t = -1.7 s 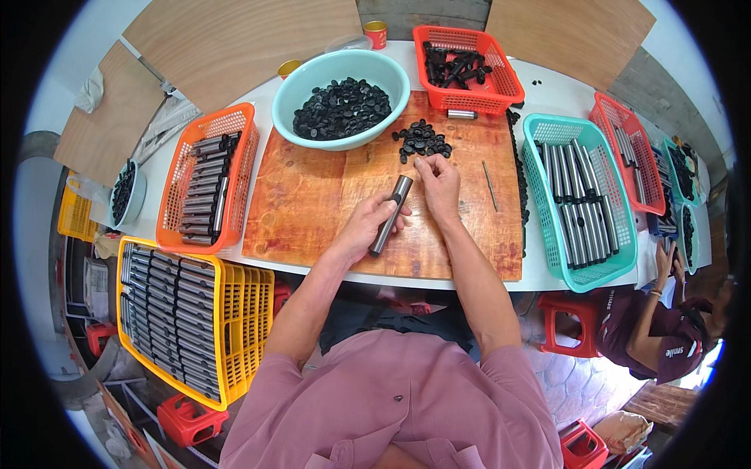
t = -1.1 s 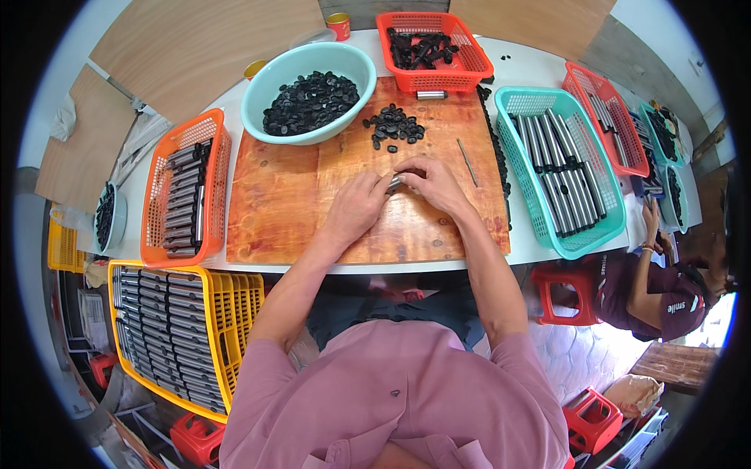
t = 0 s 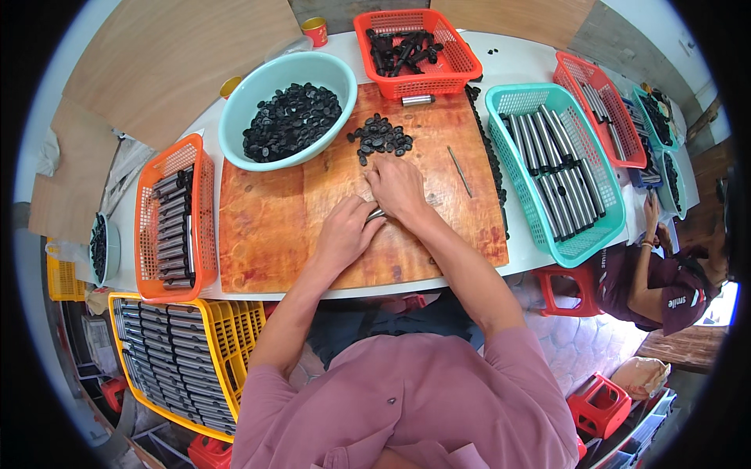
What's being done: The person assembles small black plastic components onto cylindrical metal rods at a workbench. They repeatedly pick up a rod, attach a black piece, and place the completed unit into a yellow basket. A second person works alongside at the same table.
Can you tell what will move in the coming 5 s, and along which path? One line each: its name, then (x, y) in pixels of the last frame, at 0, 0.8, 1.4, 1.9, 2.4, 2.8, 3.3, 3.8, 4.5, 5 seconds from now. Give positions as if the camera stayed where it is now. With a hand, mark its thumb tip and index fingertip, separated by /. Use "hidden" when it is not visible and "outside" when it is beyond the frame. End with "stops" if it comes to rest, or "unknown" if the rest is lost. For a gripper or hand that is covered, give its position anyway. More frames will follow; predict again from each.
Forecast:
metal rod with black fitting: (364, 219) (377, 208) (166, 217) (175, 197) (177, 198) (177, 197) hidden hidden hidden hidden
metal rod with black fitting: hidden hidden hidden hidden hidden hidden hidden hidden (550, 201) (562, 191)
left hand: (381, 222)/(376, 208) (386, 215)/(379, 196) (153, 206)/(156, 203) (169, 191)/(169, 203) (165, 201)/(168, 204) (175, 194)/(178, 202) (169, 201)/(171, 208) (163, 146)/(168, 148) (321, 214)/(322, 214) (322, 214)/(324, 213)
right hand: (371, 171)/(379, 171) (405, 152)/(403, 167) (390, 155)/(393, 170) (390, 158)/(398, 175) (392, 159)/(401, 175) (392, 159)/(400, 175) (381, 166)/(379, 163) (386, 162)/(388, 160) (546, 214)/(545, 208) (560, 202)/(571, 195)

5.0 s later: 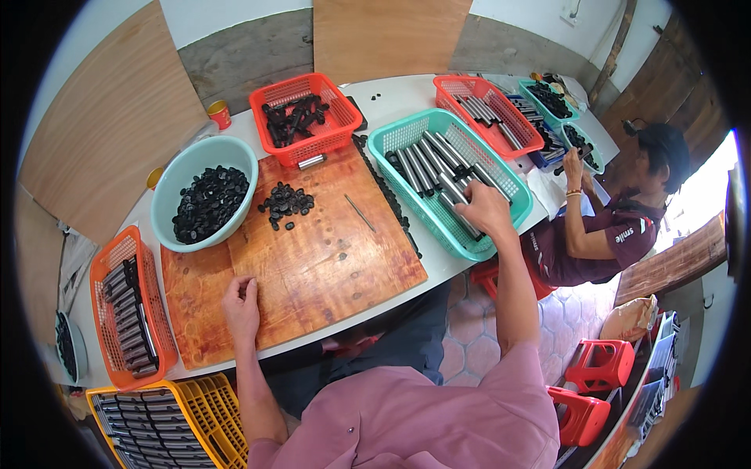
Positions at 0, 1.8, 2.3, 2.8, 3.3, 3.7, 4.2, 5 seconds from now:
metal rod with black fitting: (459, 197) (288, 280) (290, 281) (293, 280) (292, 280) (295, 281) (292, 288) (298, 292)
small black oval plastic piece: hidden hidden (308, 224) (314, 233) (308, 237) (287, 268) hidden hidden
left hand: (253, 281)/(254, 280) (283, 274)/(286, 261) (285, 274)/(286, 258) (287, 274)/(290, 257) (282, 272)/(289, 257) (285, 273)/(289, 255) (280, 269)/(292, 262) (290, 269)/(301, 271)
right hand: (460, 207)/(469, 197) (293, 227)/(294, 224) (307, 223)/(310, 219) (318, 237)/(314, 225) (314, 243)/(310, 231) (296, 270)/(286, 260) (292, 277)/(282, 265) (293, 261)/(287, 250)

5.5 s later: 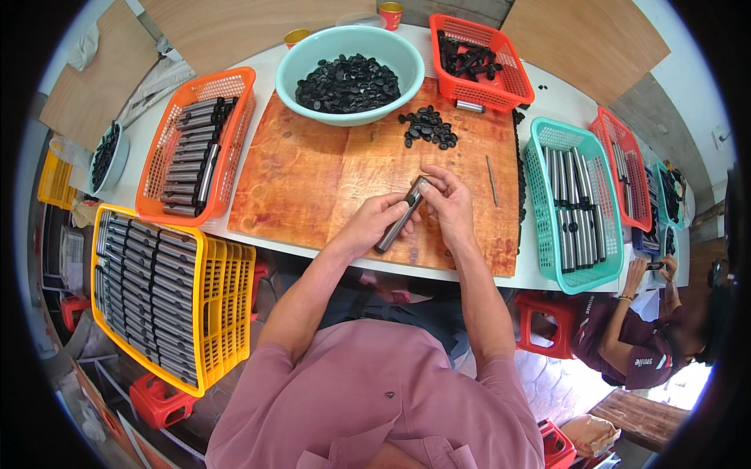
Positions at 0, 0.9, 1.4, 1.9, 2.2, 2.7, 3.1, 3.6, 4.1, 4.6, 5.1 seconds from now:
metal rod with black fitting: (401, 215) (404, 180) (406, 185) (400, 188) (401, 191) (407, 188) (298, 158) (195, 134) (196, 139) (197, 138) hidden
left hand: (407, 202)/(419, 207) (405, 190)/(412, 171) (410, 193)/(413, 177) (408, 195)/(409, 180) (408, 198)/(408, 182) (409, 198)/(409, 182) (303, 146)/(301, 132) (189, 127)/(189, 133) (181, 140)/(180, 139) (189, 136)/(184, 130) (199, 127)/(183, 123)
right hand: (421, 186)/(423, 168) (430, 182)/(426, 167) (426, 163)/(427, 160) (417, 146)/(421, 149) (416, 151)/(421, 154) (436, 140)/(431, 150) (445, 137)/(437, 152) (440, 138)/(436, 155) (436, 141)/(438, 158) stops

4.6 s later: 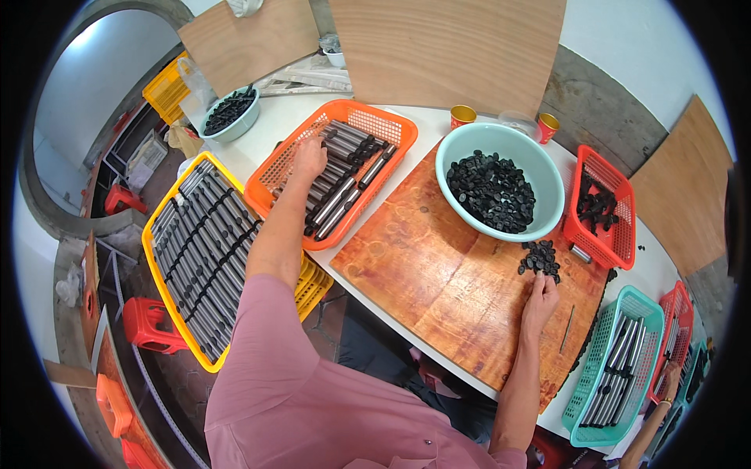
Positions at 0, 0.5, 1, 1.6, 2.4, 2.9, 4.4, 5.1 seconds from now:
metal rod with black fitting: hidden hidden hidden hidden (591, 395) (618, 383) (483, 310) (483, 312)
left hand: (325, 148)/(322, 138) (338, 146)/(324, 132) (327, 147)/(315, 137) (377, 137)/(373, 118) (440, 281)/(446, 271) (442, 285)/(448, 275) (488, 307)/(499, 290) (487, 309)/(499, 290)
right hand: (541, 273)/(534, 290) (540, 274)/(532, 288) (540, 272)/(532, 287) (533, 269)/(528, 278) (589, 405)/(591, 403) (607, 397)/(614, 395) (540, 291)/(540, 283) (530, 301)/(541, 299)

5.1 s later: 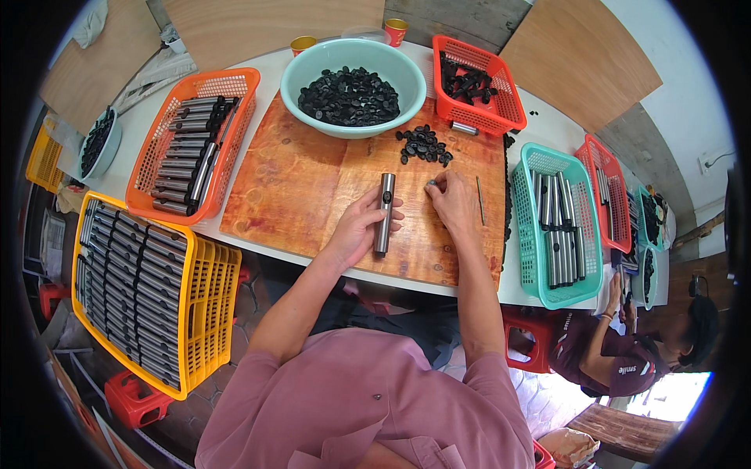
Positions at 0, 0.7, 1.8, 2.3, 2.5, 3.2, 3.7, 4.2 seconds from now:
metal rod with black fitting: (384, 215) (385, 216) (382, 224) (387, 227) (391, 226) (393, 197) (394, 202) (390, 205)
small black oval plastic piece: (431, 184) (392, 200) hidden hidden hidden hidden hidden hidden
left hand: (385, 209)/(391, 188) (383, 202)/(392, 186) (385, 200)/(396, 205) (396, 204)/(404, 217) (400, 210)/(406, 224) (394, 209)/(400, 192) stops
right hand: (429, 189)/(441, 183) (398, 207)/(400, 193) (403, 196)/(406, 183) (407, 194)/(407, 181) (412, 196)/(414, 179) (417, 200)/(415, 184) (419, 209)/(417, 191) (409, 167)/(413, 169)

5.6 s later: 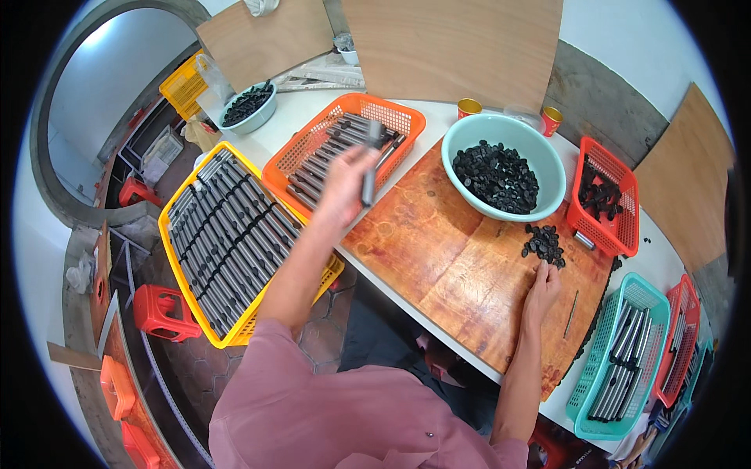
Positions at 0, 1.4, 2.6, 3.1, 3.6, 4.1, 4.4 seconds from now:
metal rod with black fitting: (371, 164) (331, 143) hidden hidden hidden hidden hidden
metal rod with black fitting: hidden hidden hidden (619, 328) (615, 317) (631, 309) (524, 300)
left hand: (377, 157)/(376, 148) (331, 136)/(324, 147) (368, 115)/(366, 112) (455, 263)/(458, 257) (456, 263)/(459, 260) (464, 271)/(468, 269) (522, 304)/(527, 295)
right hand: (544, 262)/(535, 272) (538, 262)/(531, 275) (531, 260)/(532, 259) (628, 326)/(627, 324) (609, 324)/(614, 326) (622, 325)/(625, 334) (519, 321)/(536, 315)

